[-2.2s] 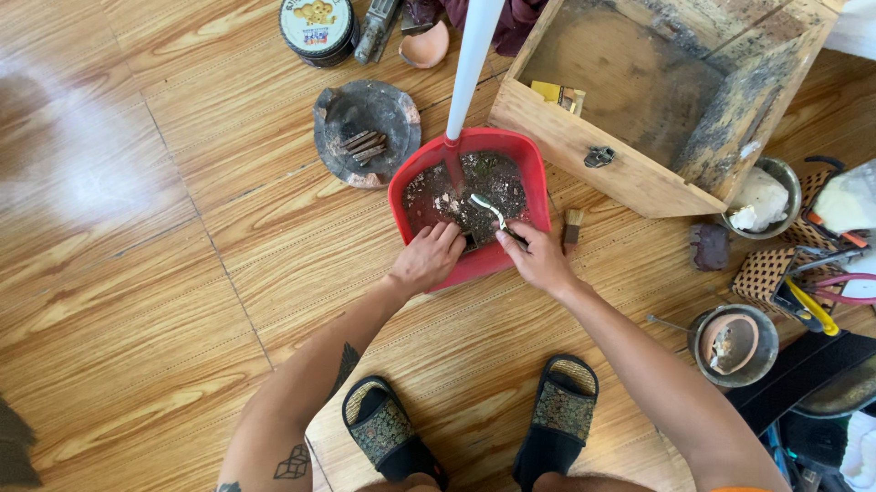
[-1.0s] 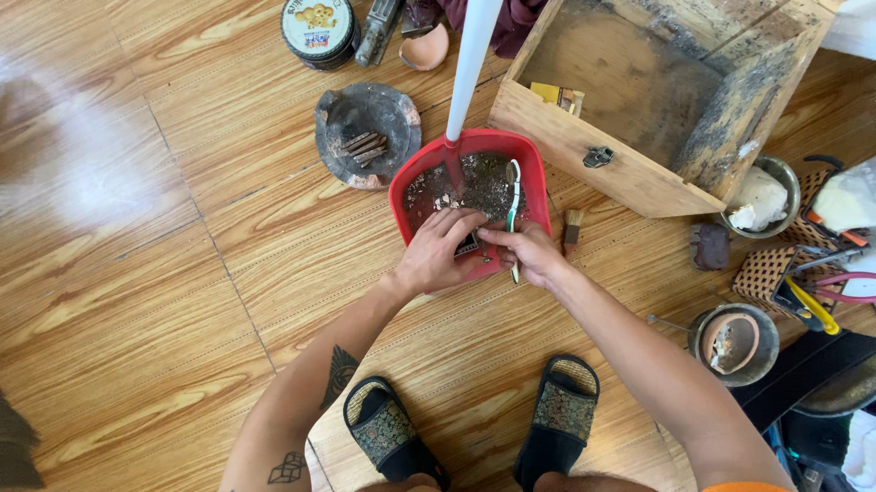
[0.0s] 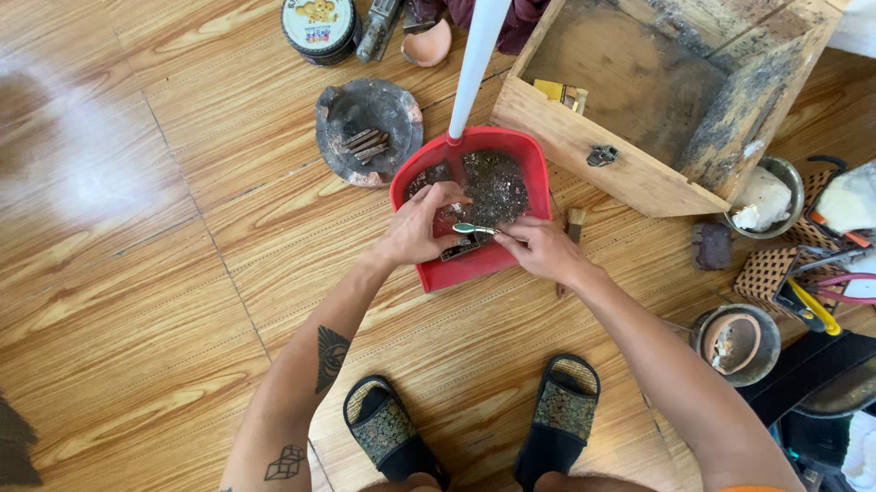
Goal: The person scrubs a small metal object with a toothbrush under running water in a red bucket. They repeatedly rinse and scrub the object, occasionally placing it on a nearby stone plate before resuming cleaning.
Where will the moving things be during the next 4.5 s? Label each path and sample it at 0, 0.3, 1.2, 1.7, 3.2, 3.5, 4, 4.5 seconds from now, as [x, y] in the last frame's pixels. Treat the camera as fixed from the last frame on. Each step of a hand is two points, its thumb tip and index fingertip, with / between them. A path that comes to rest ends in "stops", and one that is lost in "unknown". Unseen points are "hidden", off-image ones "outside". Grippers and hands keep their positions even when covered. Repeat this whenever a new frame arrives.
green and white toothbrush: [501, 234] [503, 237] [507, 228] [505, 229] [511, 219] [516, 221] [508, 236] [511, 233]
left hand: [461, 244]/[464, 197] [459, 247]/[464, 200] [455, 245]/[463, 205] [458, 245]/[464, 205] [463, 248]/[463, 215] [462, 247]/[456, 217] [460, 245]/[452, 214] [457, 244]/[448, 215]
right hand: [499, 238]/[495, 230] [499, 237]/[494, 234] [503, 232]/[498, 229] [505, 225]/[501, 225] [509, 221]/[507, 227] [515, 222]/[518, 232] [509, 233]/[505, 240] [513, 227]/[511, 231]

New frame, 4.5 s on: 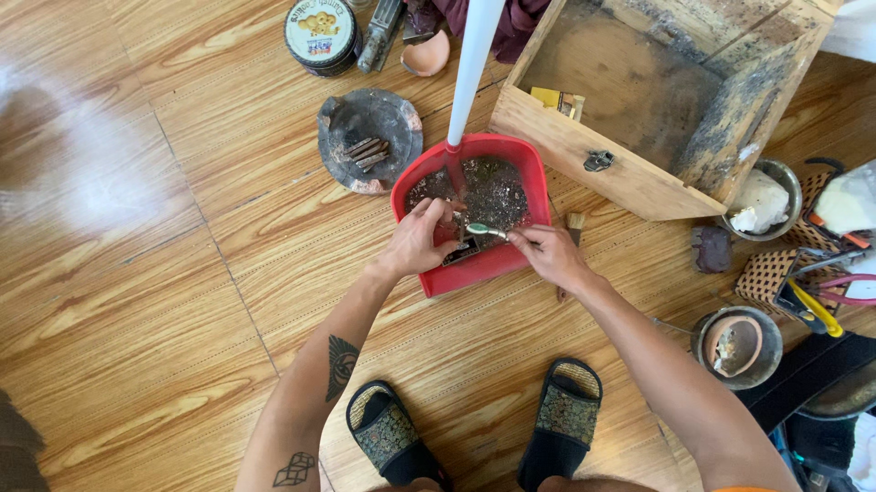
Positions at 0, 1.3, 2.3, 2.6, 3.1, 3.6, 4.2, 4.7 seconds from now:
green and white toothbrush: [511, 238] [508, 227] [495, 231] [500, 224] [498, 231] [494, 245] [495, 239] [499, 226]

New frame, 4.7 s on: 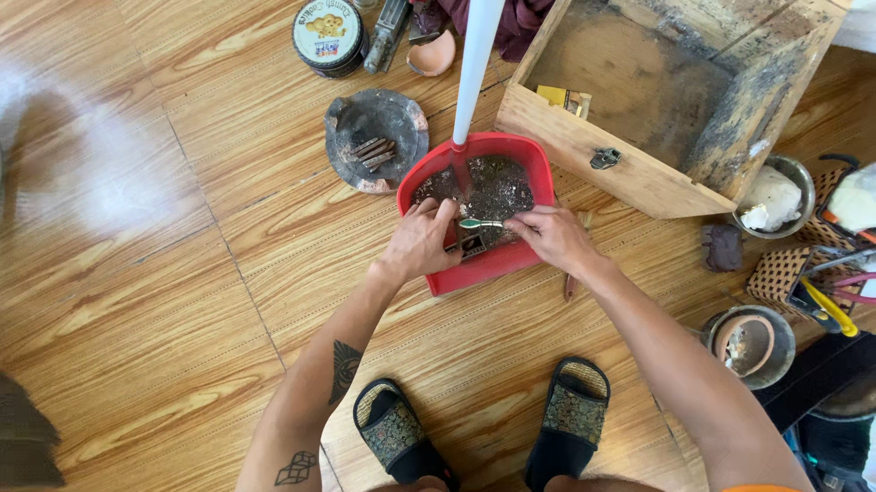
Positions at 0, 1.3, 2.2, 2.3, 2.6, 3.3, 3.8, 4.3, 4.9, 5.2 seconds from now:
left hand: [458, 258]/[454, 217] [457, 261]/[456, 219] [457, 263]/[452, 224] [457, 260]/[452, 220] [458, 261]/[453, 220] [452, 260]/[448, 219] [458, 258]/[454, 215] [465, 244]/[473, 228] [470, 246]/[452, 203] [470, 242]/[451, 206]
right hand: [506, 222]/[512, 225] [500, 224]/[508, 233] [493, 225]/[503, 233] [495, 217]/[502, 221] [492, 224]/[500, 229] [487, 224]/[499, 231] [496, 218]/[507, 221] [520, 212]/[518, 217] [507, 224]/[504, 228] [498, 227]/[501, 243]

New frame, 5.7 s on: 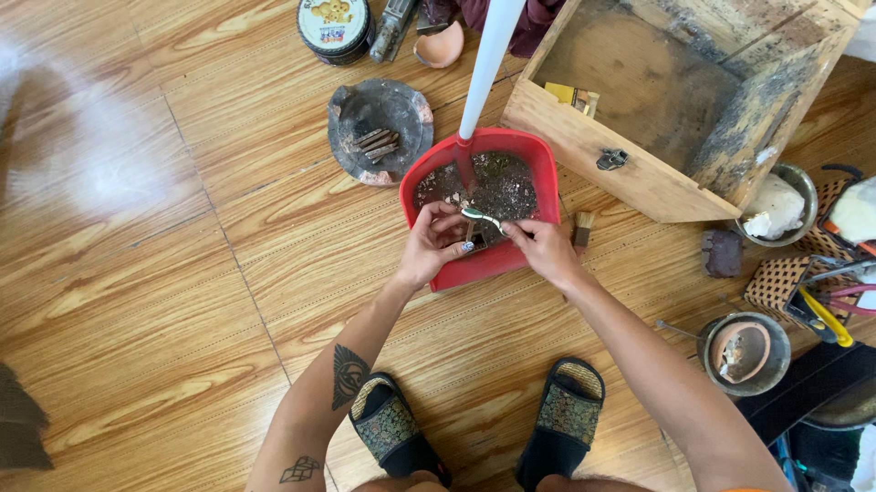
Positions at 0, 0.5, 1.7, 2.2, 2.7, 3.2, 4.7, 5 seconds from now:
left hand: [473, 247]/[451, 207] [467, 236]/[444, 204] [472, 242]/[445, 210] [474, 231]/[464, 205] [448, 207]/[450, 198] [454, 209]/[462, 207] [467, 255]/[465, 211] [465, 258]/[466, 216]
right hand: [504, 230]/[509, 249] [499, 226]/[503, 244] [503, 220]/[506, 238] [510, 218]/[511, 234] [495, 225]/[492, 228] [502, 232]/[508, 248] [502, 228]/[502, 229] [503, 230]/[505, 230]

